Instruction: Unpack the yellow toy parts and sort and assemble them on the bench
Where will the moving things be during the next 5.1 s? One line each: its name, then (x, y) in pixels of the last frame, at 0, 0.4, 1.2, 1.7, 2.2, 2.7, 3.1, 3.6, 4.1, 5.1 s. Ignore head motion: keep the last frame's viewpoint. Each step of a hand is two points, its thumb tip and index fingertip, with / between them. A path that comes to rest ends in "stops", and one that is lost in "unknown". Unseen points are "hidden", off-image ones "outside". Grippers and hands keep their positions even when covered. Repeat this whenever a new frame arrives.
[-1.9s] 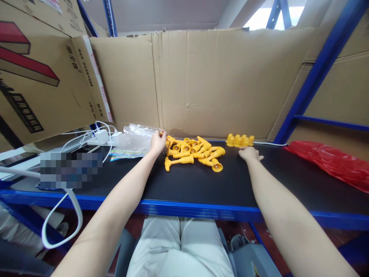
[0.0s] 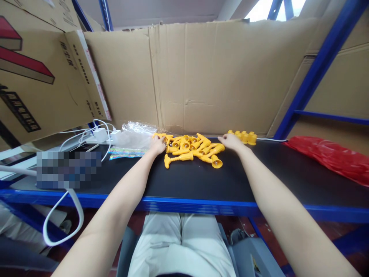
yellow T-handle corkscrew: (169, 161) (169, 161) (175, 143) (180, 131) (177, 131) (180, 136) (180, 139) (181, 140) (181, 139) (163, 130)
yellow bell-shaped corkscrew sleeve: (186, 157) (186, 157) (191, 146) (194, 132) (196, 131) (196, 136) (196, 135) (197, 136) (196, 138) (238, 140)
left hand: (165, 142)/(165, 138) (166, 138)/(166, 135) (183, 150)/(182, 152) (179, 132)/(183, 130) (180, 136)/(181, 130) (181, 140)/(183, 135) (184, 141)/(183, 139) (184, 142)/(183, 138) (184, 142)/(182, 137) (168, 133)/(168, 131)
right hand: (219, 137)/(221, 142) (213, 135)/(219, 145) (205, 130)/(207, 134) (193, 135)/(195, 133) (198, 135)/(197, 130) (197, 140)/(196, 136) (200, 137)/(196, 134) (201, 138)/(198, 135) (196, 139)/(196, 137) (231, 146)/(240, 144)

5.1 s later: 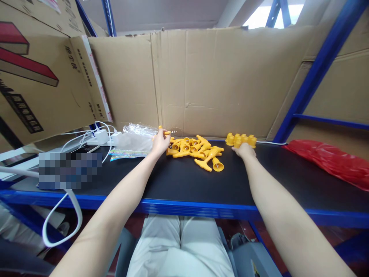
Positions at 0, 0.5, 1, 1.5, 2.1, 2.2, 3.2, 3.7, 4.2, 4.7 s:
yellow T-handle corkscrew: hidden hidden hidden hidden hidden hidden (189, 148) (179, 133) (183, 140) (183, 141)
left hand: (168, 136)/(168, 133) (169, 135)/(168, 134) (169, 142)/(170, 139) (168, 141)/(169, 140) (168, 140)/(171, 143) (168, 140)/(170, 142) (198, 151)/(192, 146) (182, 138)/(183, 132) (183, 143)/(184, 137) (183, 144)/(183, 139)
right hand: (231, 149)/(240, 146) (233, 149)/(238, 149) (229, 146)/(231, 143) (228, 149)/(231, 146) (214, 142)/(221, 149) (210, 146)/(220, 152) (205, 126)/(205, 132) (202, 128)/(203, 133) (195, 145)/(193, 141) (194, 143)/(195, 141)

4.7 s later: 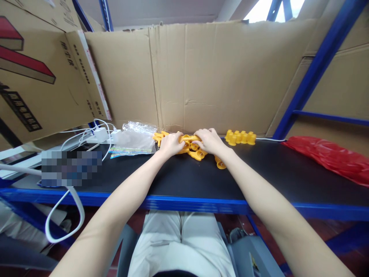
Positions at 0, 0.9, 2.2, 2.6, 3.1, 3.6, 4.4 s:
yellow T-handle corkscrew: (183, 138) (183, 139) (183, 138) (182, 138) (176, 136) (169, 135) (163, 130)
yellow bell-shaped corkscrew sleeve: (195, 138) (194, 136) (195, 136) (194, 138) (219, 124) (246, 141) (244, 141)
left hand: (182, 141)/(183, 136) (183, 141)/(183, 135) (183, 141)/(183, 135) (181, 142)/(182, 136) (176, 138)/(176, 135) (169, 137)/(170, 135) (170, 137)/(168, 129)
right hand: (194, 140)/(194, 138) (198, 136)/(194, 135) (199, 137)/(195, 136) (195, 141)/(194, 137) (215, 126)/(217, 123) (241, 142)/(244, 143) (239, 144)/(241, 144)

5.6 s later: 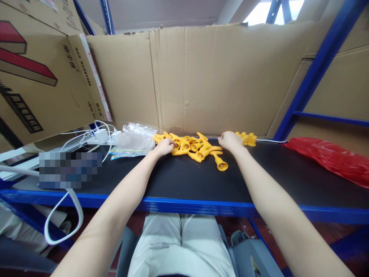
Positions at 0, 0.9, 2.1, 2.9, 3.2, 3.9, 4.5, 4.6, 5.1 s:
yellow bell-shaped corkscrew sleeve: (180, 152) (180, 152) (184, 154) (247, 128) (248, 132) (251, 141) stops
yellow T-handle corkscrew: hidden hidden hidden (186, 154) (186, 154) (187, 153) (181, 131) (180, 127) (181, 125)
yellow bell-shaped corkscrew sleeve: hidden hidden hidden hidden hidden hidden (184, 142) (186, 140) (196, 136)
left hand: (171, 145)/(176, 146) (177, 144)/(177, 146) (184, 135)/(183, 138) (186, 148)/(184, 153) (185, 149)/(185, 150) (188, 150)/(189, 150) (180, 134)/(181, 133) (178, 131)/(179, 130) (182, 135)/(186, 124)
right hand: (219, 138)/(222, 139) (214, 138)/(216, 141) (184, 149)/(183, 144) (241, 129)/(246, 127) unknown

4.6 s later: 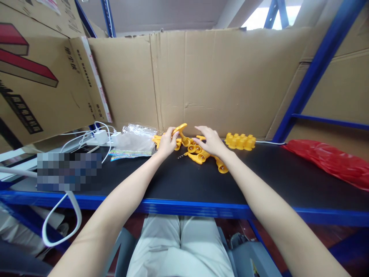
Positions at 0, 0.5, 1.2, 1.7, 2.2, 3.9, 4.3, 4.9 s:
yellow T-handle corkscrew: (179, 129) (181, 127) (180, 135) (181, 137) (176, 139) (169, 133) (170, 136) (170, 136)
yellow bell-shaped corkscrew sleeve: (186, 142) (195, 137) (194, 141) (195, 141) (203, 137) (235, 145) hidden hidden
left hand: (178, 132)/(179, 132) (182, 136)/(185, 126) (181, 141)/(182, 133) (181, 142)/(182, 135) (175, 143)/(175, 139) (170, 138)/(171, 133) (174, 146)/(171, 138) (173, 145)/(175, 146)
right hand: (196, 139)/(194, 129) (193, 141)/(192, 136) (194, 142)/(194, 140) (196, 143)/(195, 140) (201, 137)/(201, 134) (225, 146)/(231, 137) (220, 143)/(224, 140) (206, 143)/(208, 146)

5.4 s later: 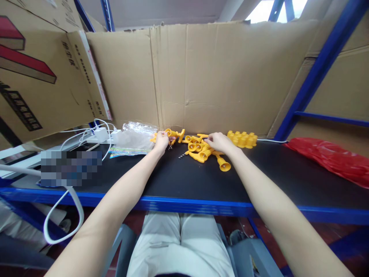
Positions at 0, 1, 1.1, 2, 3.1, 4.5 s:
yellow T-handle corkscrew: (161, 138) (183, 124) (181, 126) (179, 137) (167, 132) (173, 132)
yellow bell-shaped corkscrew sleeve: (169, 133) (195, 137) (194, 140) (208, 132) (231, 146) hidden
left hand: (166, 133)/(168, 132) (183, 136)/(187, 126) (180, 135)/(185, 128) (178, 139)/(179, 135) (170, 136)/(169, 134) (173, 143)/(176, 136)
right hand: (206, 141)/(209, 144) (191, 135)/(191, 139) (190, 138)/(188, 140) (206, 135)/(208, 131) (229, 145)/(230, 145) (204, 139)/(206, 140)

